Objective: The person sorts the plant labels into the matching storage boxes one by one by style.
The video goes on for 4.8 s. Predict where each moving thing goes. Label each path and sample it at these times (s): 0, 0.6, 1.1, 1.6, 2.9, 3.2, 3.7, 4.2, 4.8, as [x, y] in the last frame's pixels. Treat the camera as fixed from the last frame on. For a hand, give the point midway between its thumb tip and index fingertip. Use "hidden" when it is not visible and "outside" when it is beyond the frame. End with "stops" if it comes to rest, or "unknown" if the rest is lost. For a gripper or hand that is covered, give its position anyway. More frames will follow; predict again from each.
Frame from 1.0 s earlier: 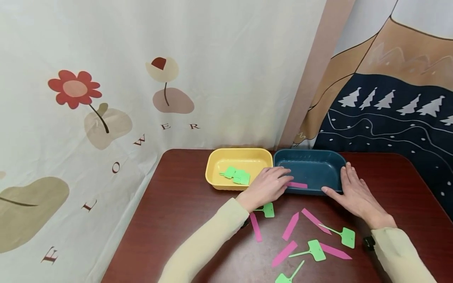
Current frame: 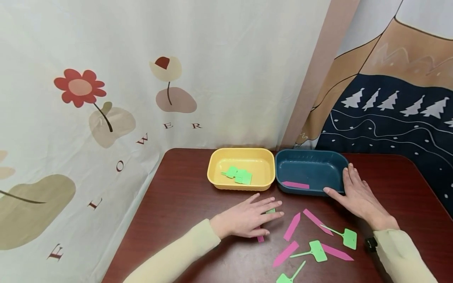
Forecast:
pink pointed plant label: [260, 238] [260, 238] [260, 236] [260, 236] [270, 230] [281, 219] [292, 202] [302, 183] [305, 178]
left hand: [270, 225] [257, 234] [256, 233] [255, 230] [262, 232] [272, 221] [286, 204] [297, 186] [298, 180]

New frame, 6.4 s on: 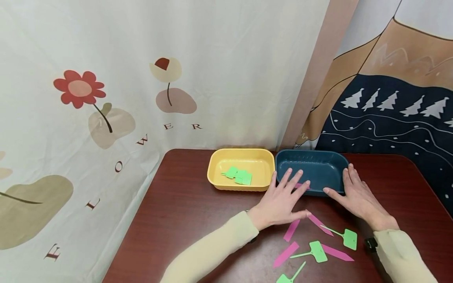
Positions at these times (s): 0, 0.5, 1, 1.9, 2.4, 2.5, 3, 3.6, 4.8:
pink pointed plant label: [286, 254] [286, 254] [286, 255] [273, 245] [274, 236] [274, 236] [272, 236] [272, 238] [278, 219]
left hand: [305, 199] [300, 227] [293, 244] [272, 240] [263, 236] [262, 234] [261, 231] [261, 232] [272, 215]

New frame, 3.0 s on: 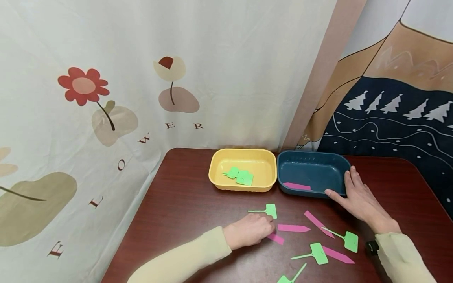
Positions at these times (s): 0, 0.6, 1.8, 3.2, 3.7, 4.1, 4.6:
pink pointed plant label: [273, 237] [274, 239] [280, 220] [305, 181] [303, 179] [302, 180] [299, 186]
left hand: [262, 231] [262, 233] [273, 216] [295, 183] [293, 180] [293, 181] [297, 177]

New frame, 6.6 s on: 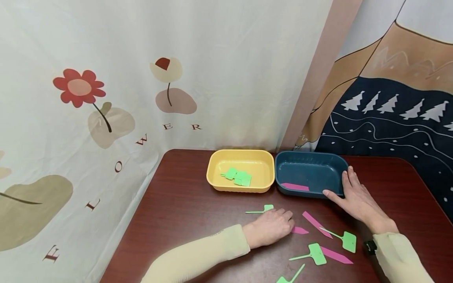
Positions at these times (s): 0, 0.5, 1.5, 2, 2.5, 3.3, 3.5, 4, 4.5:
pink pointed plant label: [298, 230] [296, 234] [295, 232] [295, 225] [298, 215] [302, 196] [303, 190] [301, 181] [300, 183]
left hand: [282, 225] [282, 224] [282, 227] [284, 221] [284, 212] [288, 195] [288, 190] [288, 181] [290, 180]

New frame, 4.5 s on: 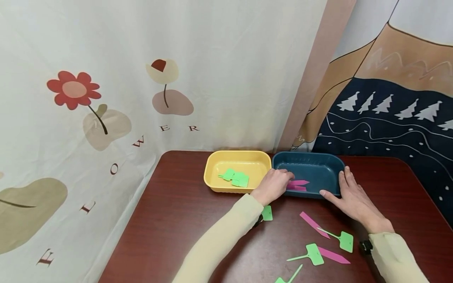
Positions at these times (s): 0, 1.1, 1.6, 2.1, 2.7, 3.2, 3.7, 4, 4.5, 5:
pink pointed plant label: [314, 225] [314, 225] [314, 225] [314, 225] [319, 230] [317, 227] [313, 229] [311, 228] [310, 228] [309, 217]
left hand: [287, 180] [298, 189] [310, 219] [310, 228] [306, 225] [302, 222] [298, 224] [297, 223] [295, 226] [293, 215]

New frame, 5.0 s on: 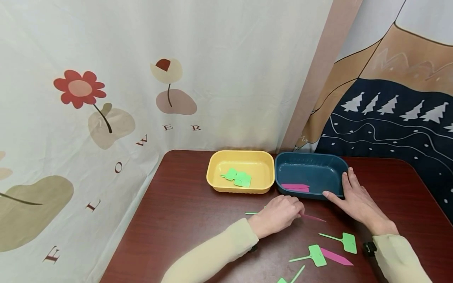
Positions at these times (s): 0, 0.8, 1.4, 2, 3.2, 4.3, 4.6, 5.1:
pink pointed plant label: [311, 218] [305, 185] [304, 180] [301, 182] [298, 185] stops
left hand: [295, 215] [291, 186] [291, 180] [289, 181] [299, 184] [334, 239] [337, 253] [339, 265]

